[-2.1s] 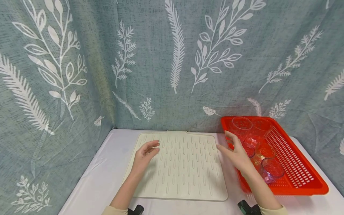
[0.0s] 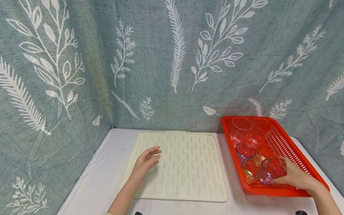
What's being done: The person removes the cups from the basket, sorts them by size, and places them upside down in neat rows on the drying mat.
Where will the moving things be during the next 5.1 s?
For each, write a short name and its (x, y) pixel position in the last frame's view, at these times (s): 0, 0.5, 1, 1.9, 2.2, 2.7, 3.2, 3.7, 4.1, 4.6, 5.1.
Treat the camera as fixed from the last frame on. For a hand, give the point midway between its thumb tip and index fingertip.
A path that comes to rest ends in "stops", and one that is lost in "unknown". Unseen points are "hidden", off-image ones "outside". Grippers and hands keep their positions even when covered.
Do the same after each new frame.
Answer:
blue transparent cup: (271, 171) (271, 171) (271, 171) (272, 171) (275, 167) (272, 157) (247, 151) (220, 155) (205, 160) (191, 164) (184, 166)
left hand: (154, 150) (153, 151) (153, 151) (152, 153) (152, 153) (152, 153) (153, 154) (155, 155) (159, 157) (163, 158) (167, 158)

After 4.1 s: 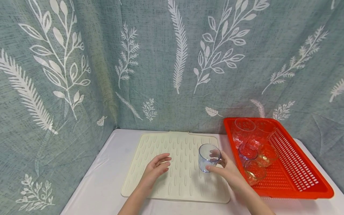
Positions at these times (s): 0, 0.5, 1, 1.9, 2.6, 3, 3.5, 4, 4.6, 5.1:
blue transparent cup: (209, 158) (195, 162) (188, 165) (187, 168) (185, 166) (183, 164) (182, 164) (180, 161) (179, 158) (174, 154)
left hand: (163, 157) (167, 157) (171, 157) (178, 161) (171, 158) (167, 156) (165, 156) (155, 153) (130, 153) (129, 156)
right hand: (200, 157) (188, 161) (182, 164) (179, 167) (181, 161) (181, 160) (179, 161) (177, 158) (176, 156) (172, 149)

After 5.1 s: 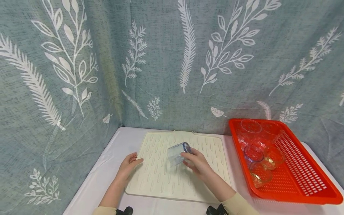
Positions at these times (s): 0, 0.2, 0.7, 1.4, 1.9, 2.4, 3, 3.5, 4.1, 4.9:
blue transparent cup: (178, 153) (175, 150) (168, 143) (162, 140) stops
right hand: (176, 148) (172, 145) (163, 137) (156, 134) (155, 135) (157, 136) (168, 141) (181, 148) (198, 154) (244, 150)

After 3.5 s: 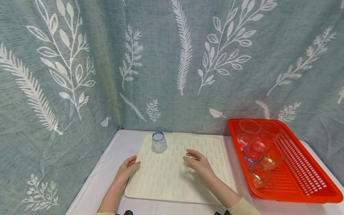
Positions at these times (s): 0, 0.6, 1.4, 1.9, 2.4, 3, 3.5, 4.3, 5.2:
green transparent cup: (261, 175) (261, 175) (261, 175) (261, 175) (261, 175) (261, 177) (261, 177) (263, 177) (264, 166)
right hand: (179, 151) (196, 158) (244, 154) (261, 160) (258, 173) (251, 174) (249, 173) (250, 171) (256, 160)

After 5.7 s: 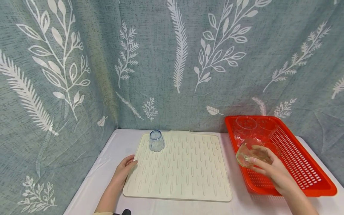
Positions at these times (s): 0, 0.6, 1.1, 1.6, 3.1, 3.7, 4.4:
green transparent cup: (249, 154) (225, 153) (207, 157) (197, 163) (193, 169) (193, 169) (189, 161)
left hand: (130, 156) (130, 156) (130, 156) (132, 157) (182, 161) (182, 162) (173, 154)
right hand: (242, 149) (218, 150) (199, 155) (190, 160) (184, 168) (182, 167) (188, 157)

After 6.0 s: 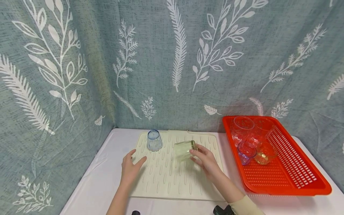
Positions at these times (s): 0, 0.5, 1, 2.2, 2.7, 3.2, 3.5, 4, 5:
green transparent cup: (185, 150) (184, 146) (180, 142) (172, 141) stops
left hand: (135, 152) (129, 154) stops
right hand: (186, 146) (182, 140) (175, 136) (165, 135) (166, 135) (174, 137) (180, 138) (190, 141) (227, 142)

